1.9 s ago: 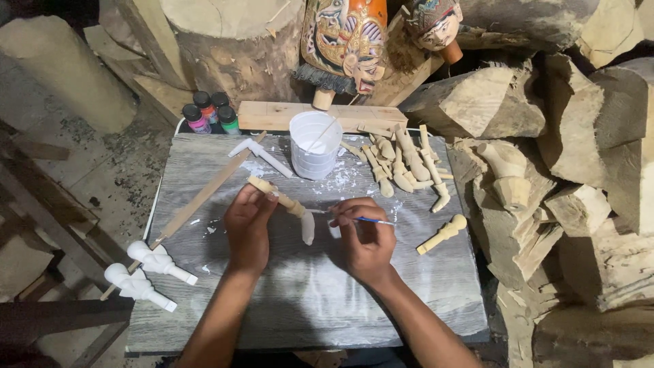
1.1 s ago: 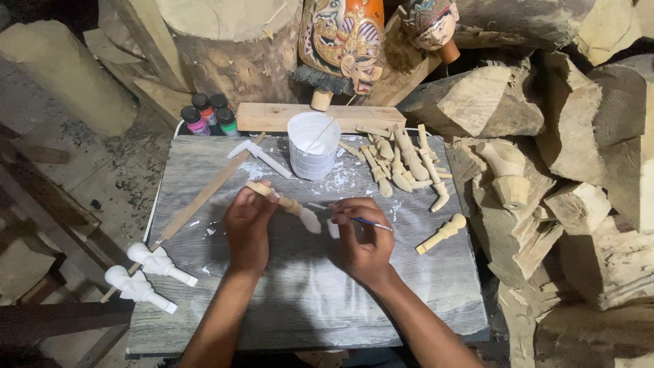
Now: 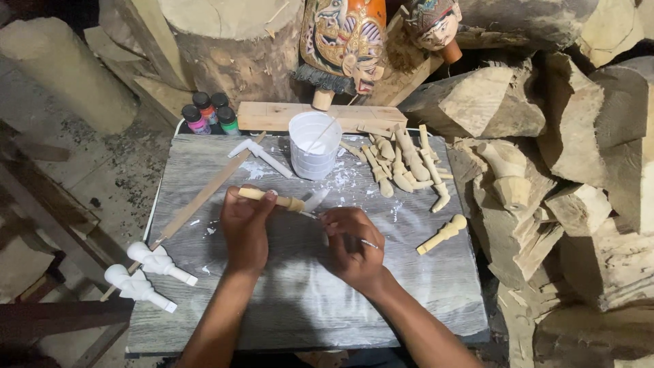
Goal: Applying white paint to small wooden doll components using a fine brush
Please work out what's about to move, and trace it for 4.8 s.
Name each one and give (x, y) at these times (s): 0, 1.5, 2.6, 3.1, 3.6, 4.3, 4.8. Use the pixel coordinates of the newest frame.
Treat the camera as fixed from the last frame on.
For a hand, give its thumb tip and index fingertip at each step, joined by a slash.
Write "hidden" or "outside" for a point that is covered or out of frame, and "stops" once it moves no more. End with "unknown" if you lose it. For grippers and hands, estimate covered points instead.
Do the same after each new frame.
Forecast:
fine blue paintbrush: (343, 231) (346, 234) (346, 233) (347, 232) (347, 233) (349, 227) (371, 199)
right hand: (328, 225)/(331, 232) (326, 227)/(328, 233) (329, 227)/(331, 233) (331, 221)/(332, 229) (332, 226)/(330, 232) (334, 225)/(347, 223) (363, 194)/(368, 193)

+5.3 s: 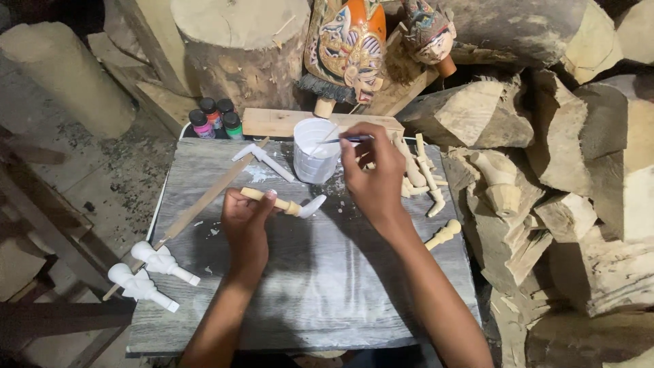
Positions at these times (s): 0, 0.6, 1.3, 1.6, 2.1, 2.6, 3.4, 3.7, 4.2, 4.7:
fine blue paintbrush: (345, 140) (332, 127) (319, 114) (335, 109) (351, 115) (373, 127) (359, 186) (353, 199) (353, 203) (354, 205)
left hand: (272, 193)/(256, 198) (273, 192)/(258, 195) (273, 192)/(258, 195) (274, 192)/(258, 195) (275, 192)/(260, 195) (275, 190)/(261, 194) (286, 193)/(274, 193) stops
right hand: (344, 141)/(351, 133) (318, 137)/(314, 134) (318, 127)/(317, 121) (336, 109)/(337, 103) (355, 111)/(358, 104) (368, 126)/(389, 122) (355, 188)/(374, 178) (350, 199)/(367, 185) (342, 206)/(362, 185) (342, 206)/(363, 196)

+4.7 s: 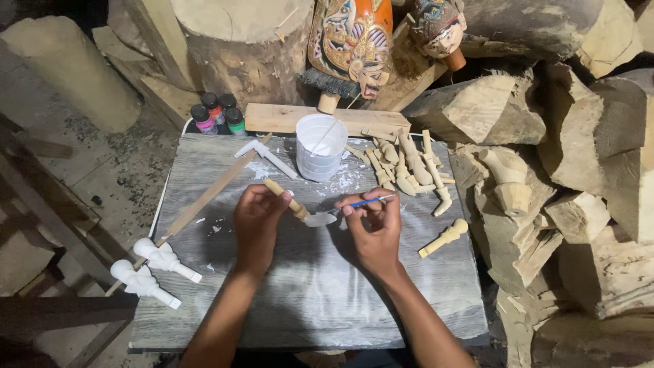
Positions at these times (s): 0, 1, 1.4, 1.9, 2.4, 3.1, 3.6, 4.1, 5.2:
left hand: (290, 193)/(279, 192) (289, 195)/(280, 194) (291, 195)/(281, 192) (291, 195)/(284, 188) (290, 196)/(285, 187) (289, 195)/(288, 182) stops

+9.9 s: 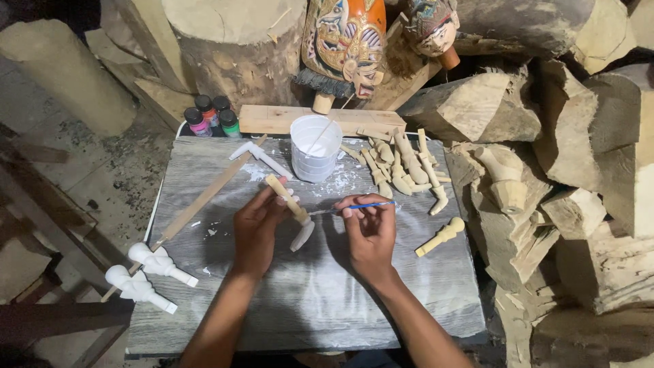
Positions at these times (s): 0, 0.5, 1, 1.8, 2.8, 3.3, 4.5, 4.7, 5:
right hand: (348, 209)/(362, 201) (345, 218)/(358, 210) (351, 209)/(365, 199) (348, 209)/(365, 202) (342, 218)/(352, 213) (347, 217)/(356, 207) (343, 216)/(351, 211) stops

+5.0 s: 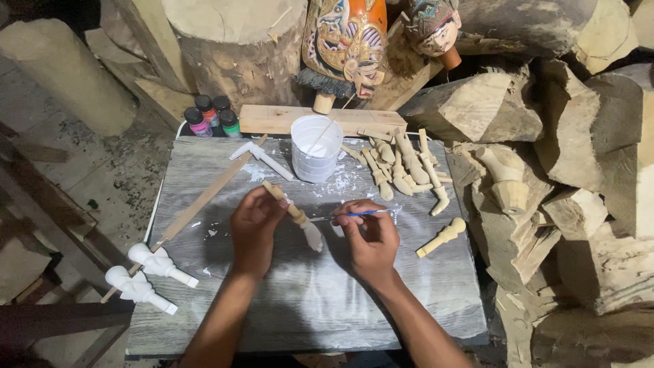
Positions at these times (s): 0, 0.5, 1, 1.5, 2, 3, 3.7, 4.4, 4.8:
fine blue paintbrush: (353, 215) (349, 218) (352, 216) (352, 220) (353, 227) (353, 227) (354, 227) (356, 228) (361, 225)
right hand: (342, 217)/(353, 212) (341, 219)/(347, 211) (343, 216)/(351, 213) (336, 222)/(345, 219) (333, 221)/(340, 223) (330, 222)/(340, 225) (334, 223)/(341, 226) (335, 221)/(343, 225) (343, 218)/(347, 221)

